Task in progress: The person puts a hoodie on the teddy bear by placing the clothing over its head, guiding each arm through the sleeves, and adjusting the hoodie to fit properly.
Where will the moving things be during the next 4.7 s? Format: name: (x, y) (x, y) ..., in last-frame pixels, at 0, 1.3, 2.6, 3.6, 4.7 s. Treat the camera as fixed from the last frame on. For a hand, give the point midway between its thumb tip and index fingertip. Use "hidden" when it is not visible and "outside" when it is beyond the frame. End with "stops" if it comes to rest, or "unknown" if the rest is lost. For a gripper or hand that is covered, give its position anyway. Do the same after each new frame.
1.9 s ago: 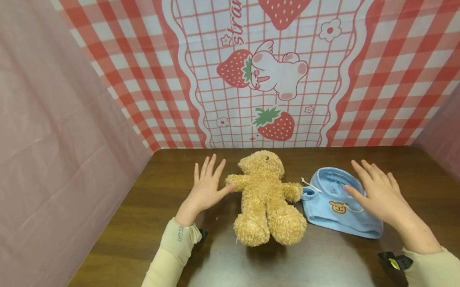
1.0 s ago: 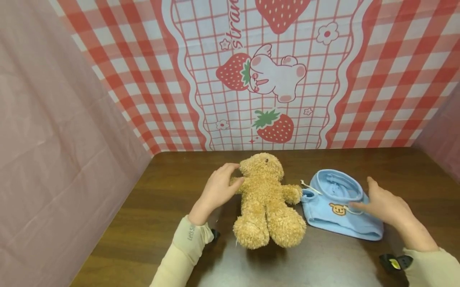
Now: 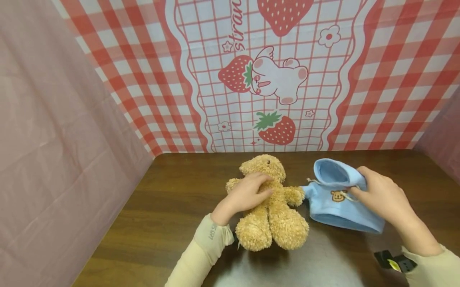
light blue toy hoodie: (341, 196) (302, 169) (271, 163) (268, 168) (269, 171)
left hand: (278, 183) (279, 167) (242, 151) (237, 166) (250, 177)
right hand: (352, 183) (322, 157) (298, 151) (304, 167) (289, 180)

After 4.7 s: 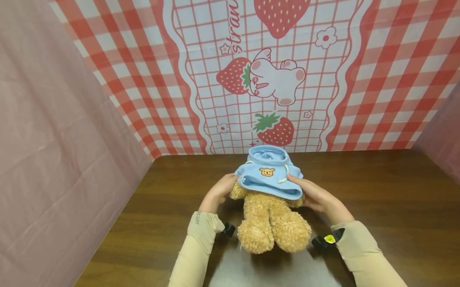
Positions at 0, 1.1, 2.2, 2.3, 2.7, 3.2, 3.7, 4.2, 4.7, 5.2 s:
light blue toy hoodie: (268, 172) (276, 178) (276, 178) (277, 178) (276, 177) (276, 169) (275, 156) (270, 150) (270, 145) (270, 156)
left hand: (249, 178) (250, 170) (266, 186) (267, 185) (267, 182) (263, 170) (259, 149) (256, 141) (255, 141) (263, 163)
right hand: (288, 181) (309, 162) (289, 190) (291, 190) (293, 178) (294, 160) (295, 142) (291, 135) (291, 138) (290, 158)

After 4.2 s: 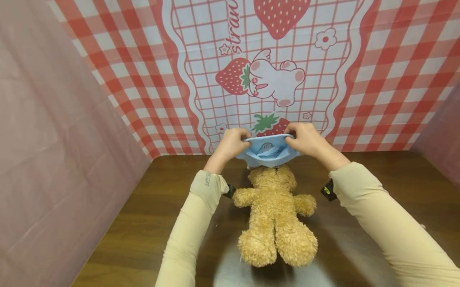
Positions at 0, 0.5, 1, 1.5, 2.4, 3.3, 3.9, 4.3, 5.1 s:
left hand: (255, 142) (255, 142) (262, 164) (271, 172) (274, 170) (263, 166) (268, 166) (272, 170) (271, 169)
right hand: (290, 137) (290, 139) (289, 159) (290, 170) (286, 162) (287, 161) (289, 165) (285, 164) (285, 165)

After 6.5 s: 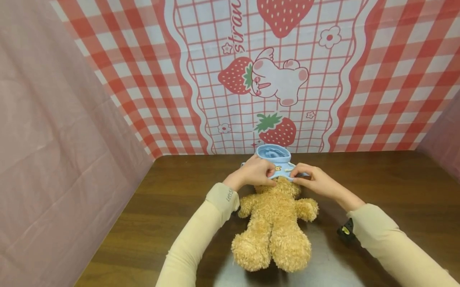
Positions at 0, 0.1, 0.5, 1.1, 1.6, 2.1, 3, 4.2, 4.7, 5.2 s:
tan teddy bear: (274, 215) (274, 213) (276, 215) (279, 215) (281, 214) (285, 220) (290, 215) (280, 210) (278, 206) (280, 205)
light blue toy hoodie: (277, 163) (277, 166) (281, 167) (279, 167) (282, 167) (283, 167) (287, 164) (278, 163) (278, 162) (282, 162)
left hand: (274, 180) (274, 178) (276, 181) (263, 178) (268, 176) (270, 177) (278, 186) (278, 182) (274, 179) (273, 180)
right hand: (295, 180) (294, 181) (298, 186) (299, 186) (301, 185) (299, 179) (307, 174) (299, 178) (299, 187) (296, 183)

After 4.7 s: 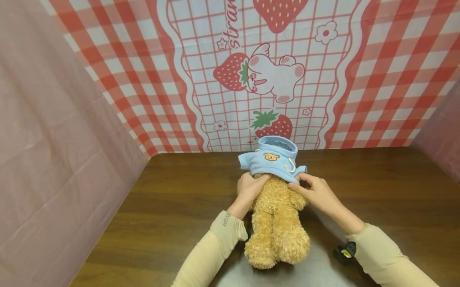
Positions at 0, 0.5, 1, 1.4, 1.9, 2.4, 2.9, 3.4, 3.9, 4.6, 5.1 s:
tan teddy bear: (275, 203) (276, 202) (276, 205) (279, 209) stops
light blue toy hoodie: (274, 159) (278, 160) (278, 162) (277, 164) (277, 172) (279, 171) (280, 171) (283, 175) (282, 181) (280, 176) (278, 176)
left hand: (270, 177) (269, 177) (269, 162) (268, 170) (268, 182) (275, 169) (278, 172) (276, 176) (279, 179) (274, 175) (272, 176)
right hand: (295, 185) (292, 180) (292, 182) (293, 186) (294, 190) (290, 172) (284, 170) (292, 175) (290, 186) (291, 175) (290, 178)

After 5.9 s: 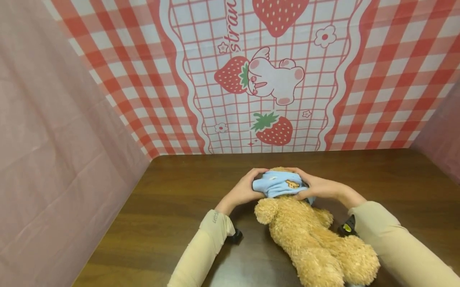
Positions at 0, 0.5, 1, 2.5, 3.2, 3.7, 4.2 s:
tan teddy bear: (298, 225) (305, 230) (303, 222) (288, 218) (278, 221) stops
light blue toy hoodie: (281, 184) (280, 186) (280, 181) (273, 184) (271, 188) (273, 191) (275, 191)
left hand: (272, 182) (273, 186) (270, 184) (276, 161) (277, 164) (284, 173) (285, 172)
right hand: (292, 180) (290, 181) (292, 173) (284, 172) (286, 175) (289, 183) (298, 184)

